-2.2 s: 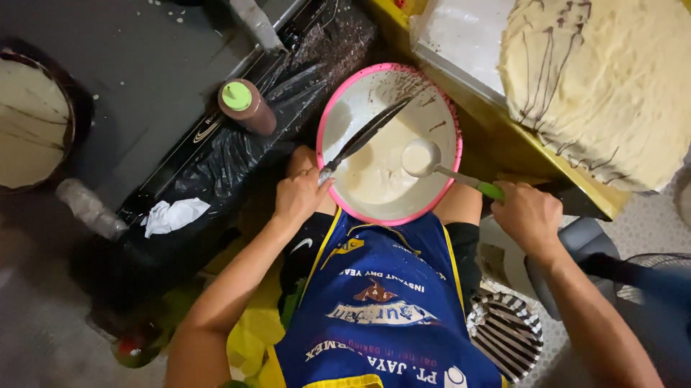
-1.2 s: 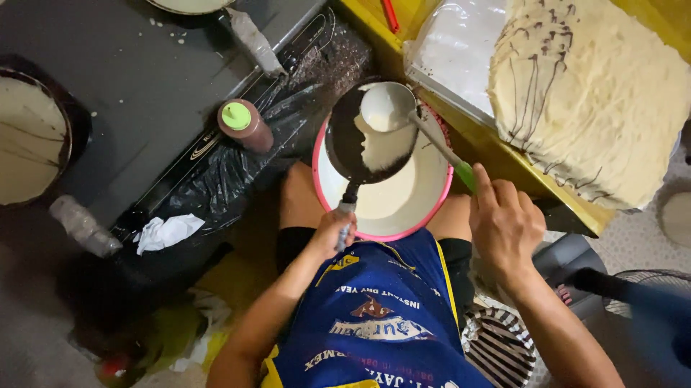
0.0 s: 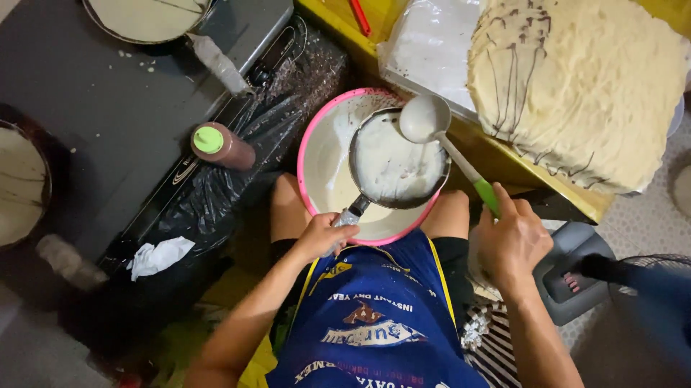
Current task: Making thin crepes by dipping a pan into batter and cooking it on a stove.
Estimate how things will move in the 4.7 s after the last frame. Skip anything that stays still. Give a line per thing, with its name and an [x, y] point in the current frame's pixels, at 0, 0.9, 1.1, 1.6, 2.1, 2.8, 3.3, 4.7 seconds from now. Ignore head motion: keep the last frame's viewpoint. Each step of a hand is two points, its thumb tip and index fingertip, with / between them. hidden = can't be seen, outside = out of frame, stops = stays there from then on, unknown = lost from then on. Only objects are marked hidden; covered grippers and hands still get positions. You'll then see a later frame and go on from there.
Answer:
small black frying pan with wrapped handle: [399, 157] [358, 158] [366, 158] [370, 153] [275, 100] outside outside outside
small black frying pan with wrapped handle: [19, 183] [19, 183] [19, 183] [19, 183] outside [361, 104] [526, 103] [182, 180]
ladle with green handle: [451, 151] [409, 210] [408, 215] [411, 237] stops
chocolate squeeze bottle with green cap: [221, 147] [221, 147] [221, 147] [221, 147] [221, 147] [221, 147] [221, 147] [331, 146]
left hand: [360, 229]/[347, 234] [322, 229]/[304, 227] [320, 223]/[305, 218] [334, 229]/[336, 215] [227, 212]/[231, 210] [50, 270]/[70, 253] [166, 255]/[127, 266] [245, 301]/[229, 280]
right hand: [485, 208]/[495, 184] [433, 235]/[436, 230] [424, 233]/[427, 235] [276, 236]/[278, 222] [5, 247]/[16, 259] [422, 212]/[394, 200] [539, 193]/[558, 169] [309, 164]/[325, 126]

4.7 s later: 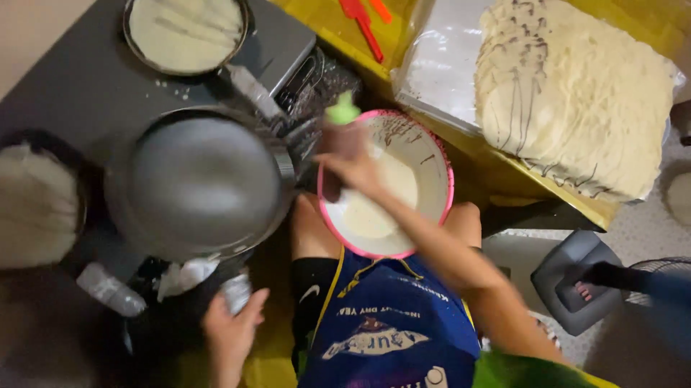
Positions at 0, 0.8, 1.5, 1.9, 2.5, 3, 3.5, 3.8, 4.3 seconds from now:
small black frying pan with wrapped handle: [201, 183] [413, 180] [52, 185] [302, 152] [365, 157] [371, 153] [351, 146] [360, 134] [395, 161]
ladle with green handle: [419, 231] [419, 231] [419, 231] [396, 215] [443, 195] [417, 175] [412, 139] [413, 149] [430, 158]
chocolate squeeze bottle with green cap: [341, 145] [474, 195] [240, 157] stops
left hand: [263, 297]/[246, 278] [389, 254]/[372, 253] [213, 277]/[203, 270] [314, 257]/[304, 251] [339, 222]/[324, 222] [343, 205]/[335, 213] [329, 202]/[333, 218] [369, 218]/[364, 222] [372, 197]/[364, 212]
right hand: [322, 163]/[336, 127] [455, 211]/[481, 186] [245, 183]/[251, 137] [402, 213]/[409, 204] [483, 214]/[480, 209] [476, 210]/[469, 188] [470, 183]/[463, 158] [486, 194]/[475, 169] [478, 205]/[478, 180]

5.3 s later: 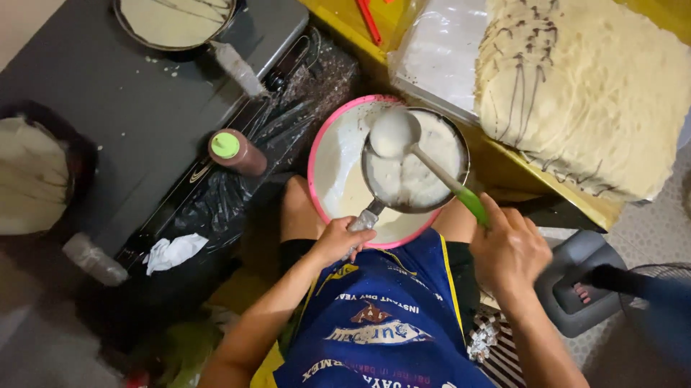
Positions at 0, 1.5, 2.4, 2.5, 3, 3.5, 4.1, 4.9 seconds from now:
small black frying pan with wrapped handle: [416, 160] [355, 132] outside outside [225, 70] stops
small black frying pan with wrapped handle: [176, 17] [176, 17] [514, 29] outside outside [347, 19] [123, 175] [401, 175]
ladle with green handle: [430, 164] hidden [429, 225] stops
chocolate squeeze bottle with green cap: [236, 152] [236, 152] [236, 152] [236, 152] [236, 152] [236, 152] [236, 138] [451, 220]
left hand: [375, 233]/[364, 237] [343, 210]/[341, 222] [196, 50]/[224, 60] [186, 52]/[224, 56] [316, 160]/[355, 165] [386, 177]/[364, 146] [215, 273]/[209, 280] [373, 248]/[361, 256]
right hand: [485, 221]/[482, 195] [242, 54]/[252, 54] [526, 127]/[518, 135] [556, 101]/[558, 97] [589, 61]/[610, 20] [415, 125]/[396, 151] [219, 165]/[245, 127] [430, 229]/[452, 199]

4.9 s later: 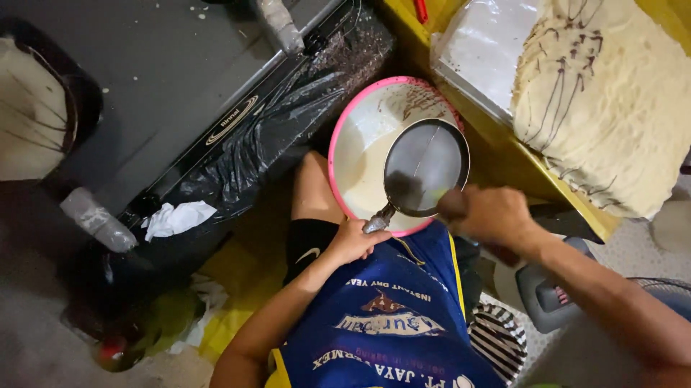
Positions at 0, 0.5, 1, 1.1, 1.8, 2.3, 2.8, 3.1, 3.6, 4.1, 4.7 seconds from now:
small black frying pan with wrapped handle: [426, 167] [328, 110] [230, 99] [326, 120] [401, 148] [403, 141] [385, 126] [390, 130] [416, 160] [399, 155] [418, 167]
ladle with green handle: [439, 220] [439, 220] [439, 220] [441, 218] [467, 199] [458, 179] [463, 136] [454, 151] [463, 165] [441, 196] [475, 164]
chocolate squeeze bottle with green cap: [473, 219] [433, 124] [300, 118] [274, 118] stops
left hand: [390, 236]/[374, 242] [326, 216]/[318, 226] [290, 241]/[279, 238] [323, 237]/[310, 235] [353, 211]/[328, 213] [362, 190]/[347, 202] [352, 178]/[345, 207] [367, 212]/[368, 226] [382, 194]/[369, 213] [358, 218]/[334, 215] [380, 225]/[372, 236]
right hand: [452, 224]/[476, 198] [407, 136]/[438, 107] [353, 172]/[360, 149] [419, 205]/[422, 201] [503, 229]/[499, 225] [503, 229]/[506, 205] [500, 200]/[508, 170] [508, 215]/[509, 183] [499, 225]/[503, 201] [456, 227]/[458, 211] [494, 232]/[503, 205]

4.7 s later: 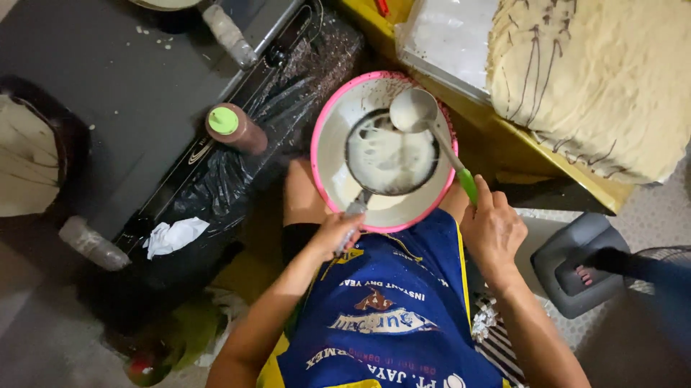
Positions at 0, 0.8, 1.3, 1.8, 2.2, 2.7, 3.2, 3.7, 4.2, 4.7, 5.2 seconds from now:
small black frying pan with wrapped handle: [24, 156] [24, 156] [24, 156] [24, 156] [24, 156] [24, 156] [24, 156] outside [336, 73] outside outside
small black frying pan with wrapped handle: [392, 153] [418, 142] [407, 141] [388, 129] [399, 114] [336, 118] [45, 149] outside outside [55, 150] [55, 150]
ladle with green handle: [441, 140] [430, 130] [426, 150] [429, 144] [426, 160] [413, 199] [418, 211] stops
thin crepe with chocolate stripes: [24, 156] [24, 156] [24, 156] [24, 156] [24, 156] [24, 156] [24, 156] outside [329, 73] hidden hidden
left hand: [363, 216]/[359, 228] [385, 227]/[376, 235] [363, 222]/[358, 226] [350, 219]/[346, 221] [359, 213]/[357, 212] [325, 216]/[317, 223] [194, 284]/[207, 289] [70, 319]/[92, 322] [68, 256]/[107, 246] unknown
right hand: [475, 206]/[478, 177] [478, 196]/[481, 166] [485, 210]/[491, 187] [469, 212]/[481, 186] [475, 235]/[484, 209] [432, 228]/[447, 226] [307, 216]/[302, 203] [69, 203]/[68, 211] [407, 186]/[379, 164] [579, 93]/[597, 66] [613, 37]/outside

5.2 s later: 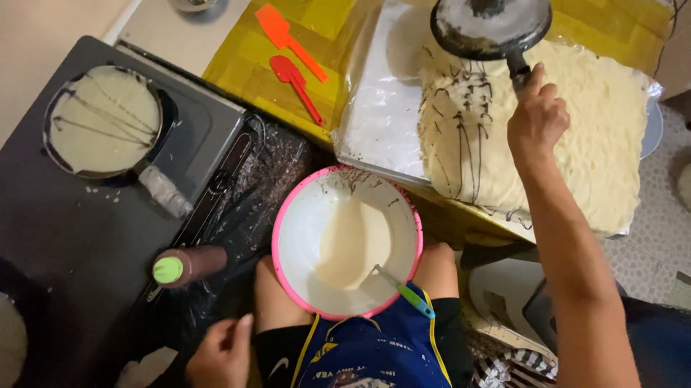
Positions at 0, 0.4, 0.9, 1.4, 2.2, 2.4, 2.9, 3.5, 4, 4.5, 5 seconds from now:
small black frying pan with wrapped handle: [491, 19] [429, 19] [349, 25] outside outside outside [287, 14] [79, 267] [356, 231] [363, 226] [340, 222]
chocolate squeeze bottle with green cap: [188, 266] [188, 266] [188, 266] [188, 266] [188, 266] [188, 266] [188, 266] [204, 200] [402, 251] [425, 263] [369, 249]
thin crepe with chocolate stripes: hidden hidden [472, 36] [455, 49] [471, 31] [459, 33] stops
left hand: [248, 322]/[236, 331] [333, 311]/[315, 311] [405, 136]/[396, 142] [418, 53]/[407, 28] [457, 8]/outside [447, 13]/outside [343, 128]/[337, 129] [181, 356]/[175, 360] [347, 307]/[339, 317] [356, 305]/[348, 313] [338, 302]/[330, 309]
right hand: [535, 98]/[542, 64] [498, 72]/[494, 55] [404, 121]/[389, 142] [445, 34]/[448, 20] [505, 13]/outside [513, 33]/[507, 16] [443, 101]/[443, 81] [209, 228]/[219, 192] [404, 267]/[413, 221] [424, 277]/[439, 233] [377, 265]/[385, 218]

